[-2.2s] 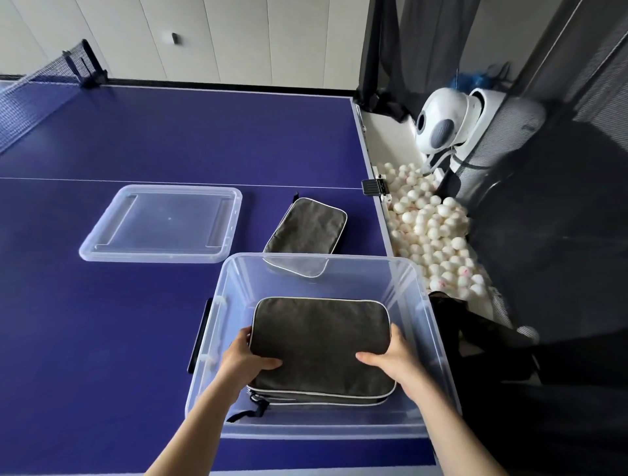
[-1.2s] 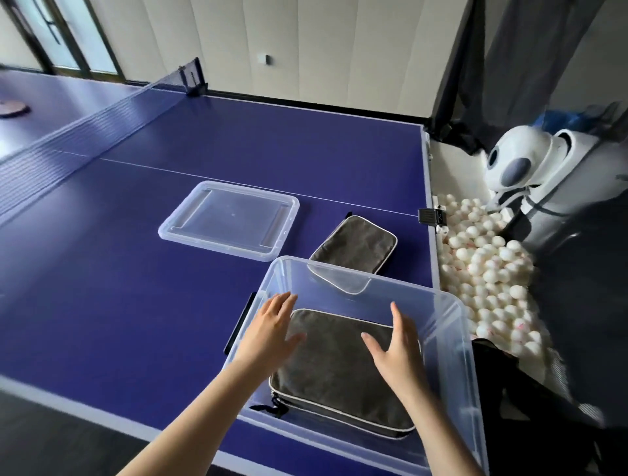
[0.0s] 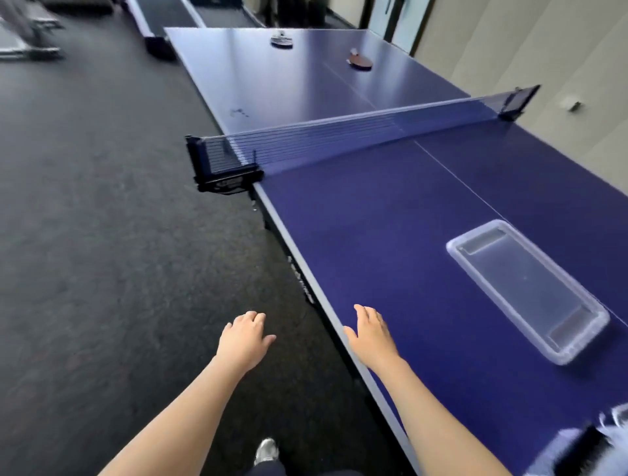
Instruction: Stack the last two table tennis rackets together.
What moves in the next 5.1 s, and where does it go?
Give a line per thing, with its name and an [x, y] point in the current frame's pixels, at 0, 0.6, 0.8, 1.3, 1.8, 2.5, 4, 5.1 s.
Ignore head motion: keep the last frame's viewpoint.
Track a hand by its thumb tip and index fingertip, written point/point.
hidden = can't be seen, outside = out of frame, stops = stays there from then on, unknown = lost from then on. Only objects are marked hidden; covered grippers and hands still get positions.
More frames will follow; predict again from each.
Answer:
left hand: [275, 333]/[262, 314] [202, 282]/[188, 274] [184, 246]/[170, 241] [130, 203]/[120, 203] [88, 158]/[82, 158] [116, 86]/[113, 88] [128, 13]/[125, 15] outside
right hand: [345, 324]/[357, 302] [239, 265]/[244, 248] [215, 234]/[219, 220] [152, 197]/[159, 187] [113, 156]/[126, 152] [140, 93]/[151, 95] [144, 15]/[152, 20] outside/[204, 3]

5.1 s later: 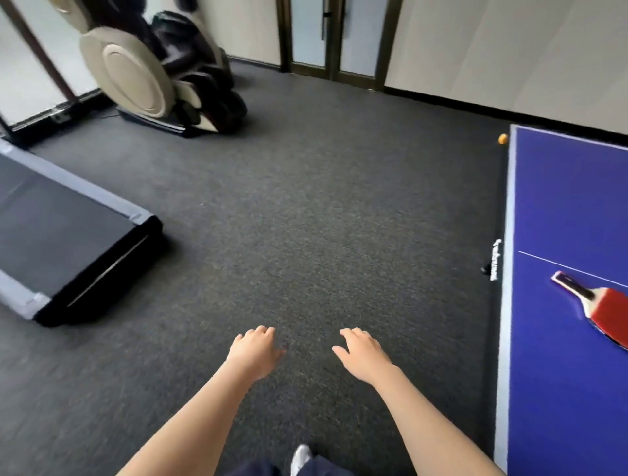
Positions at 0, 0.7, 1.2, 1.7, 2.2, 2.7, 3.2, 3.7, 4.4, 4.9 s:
red racket with red-and-black handle: [603, 309] [603, 309] [603, 309] [619, 315] [613, 332] outside outside outside [622, 238] [615, 233]
red racket with black-and-white handle: outside outside outside outside outside outside outside outside [619, 211] [620, 213]
left hand: [285, 348]/[273, 332] [380, 238]/[377, 230] [439, 226]/[440, 222] [520, 213]/[525, 213] [553, 199]/[561, 203] outside outside outside [578, 210]/[568, 215] [581, 203]/[572, 215]
right hand: [335, 344]/[342, 330] [409, 256]/[419, 257] [471, 241]/[483, 247] [567, 259]/[572, 273] [571, 272]/[568, 289] [603, 266]/[609, 269] outside outside [581, 209]/[594, 211] [583, 204]/[591, 217]

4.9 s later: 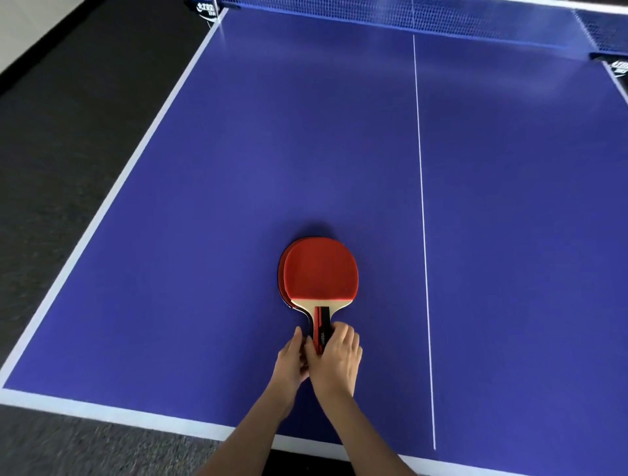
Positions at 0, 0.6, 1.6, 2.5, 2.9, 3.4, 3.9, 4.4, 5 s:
red racket with red-and-black handle: [321, 278] [320, 277] [333, 302] outside outside outside outside outside outside
left hand: [300, 331]/[323, 343] [332, 327]/[315, 321] [326, 360]/[314, 352] outside outside outside outside outside outside
right hand: [311, 334]/[331, 324] [350, 314]/[354, 301] [352, 315]/[366, 309] outside outside outside outside outside outside

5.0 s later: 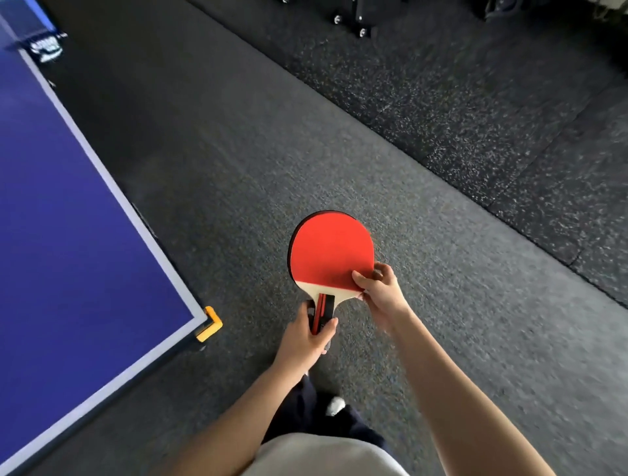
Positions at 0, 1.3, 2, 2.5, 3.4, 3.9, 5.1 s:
red racket with red-and-black handle: [332, 259] [224, 69] [168, 18] outside outside outside outside
left hand: [334, 319]/[323, 316] [251, 105]/[243, 113] [197, 52]/[190, 58] [161, 21]/[155, 29] outside outside outside
right hand: [352, 275]/[365, 265] [242, 83]/[246, 81] [188, 33]/[192, 31] [153, 7]/[157, 7] outside outside outside

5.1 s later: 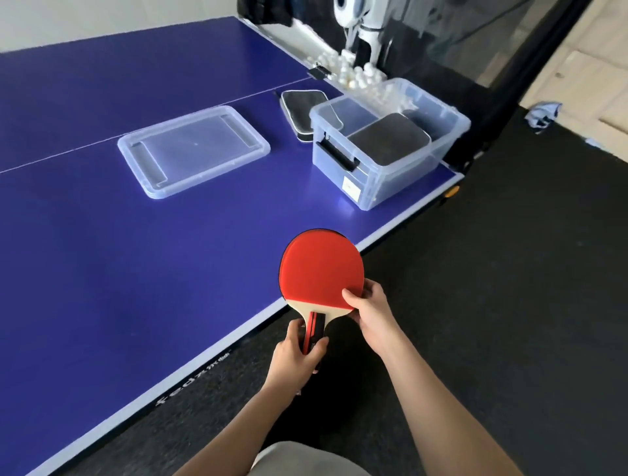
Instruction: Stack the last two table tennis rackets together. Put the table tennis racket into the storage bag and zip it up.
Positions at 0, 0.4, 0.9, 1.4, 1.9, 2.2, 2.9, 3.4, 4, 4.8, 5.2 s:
red racket with red-and-black handle: [321, 278] [266, 238] [181, 246] [121, 256] [86, 277] [90, 280] [88, 282] stops
left hand: [325, 337]/[310, 323] [279, 288]/[266, 282] [209, 284]/[197, 284] [150, 286]/[134, 289] [108, 306]/[98, 311] [110, 310]/[100, 315] [108, 311]/[95, 324] [121, 279]/[95, 270] [261, 201]/[247, 191] [356, 100]/[338, 88] [338, 90]/[319, 89]
right hand: [340, 288]/[350, 279] [286, 243]/[295, 233] [201, 242]/[209, 231] [141, 248]/[151, 237] [102, 268]/[116, 257] [107, 273]/[120, 263] [113, 274]/[130, 264] [168, 258]/[169, 241] [284, 198]/[286, 180] [393, 114]/[396, 100] [367, 93]/[369, 81]

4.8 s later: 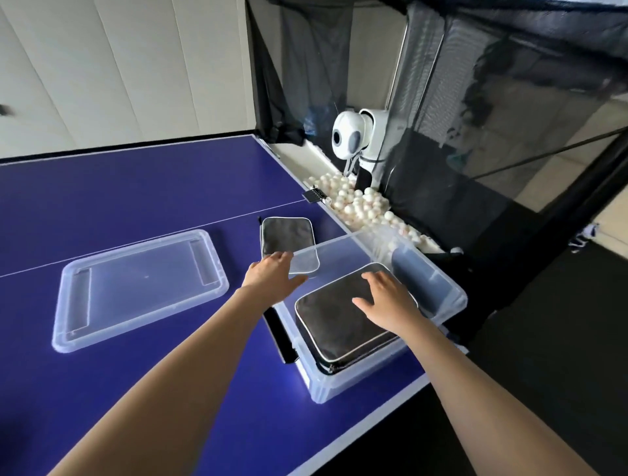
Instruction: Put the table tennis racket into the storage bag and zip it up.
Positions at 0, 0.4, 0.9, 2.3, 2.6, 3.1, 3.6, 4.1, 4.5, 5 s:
dark gray racket bag with white piping: [289, 243] [289, 243] [289, 243] [257, 211] [207, 223] [38, 409] outside outside outside outside
left hand: [306, 274]/[290, 253] [299, 247]/[281, 240] [275, 236]/[253, 237] [245, 218]/[224, 222] [194, 237]/[170, 240] outside outside outside outside outside
right hand: [354, 296]/[364, 272] [334, 253]/[340, 236] [315, 226]/[322, 220] [273, 205]/[282, 195] [226, 214]/[238, 195] [87, 385]/[100, 337] [8, 385]/[13, 347] outside outside outside

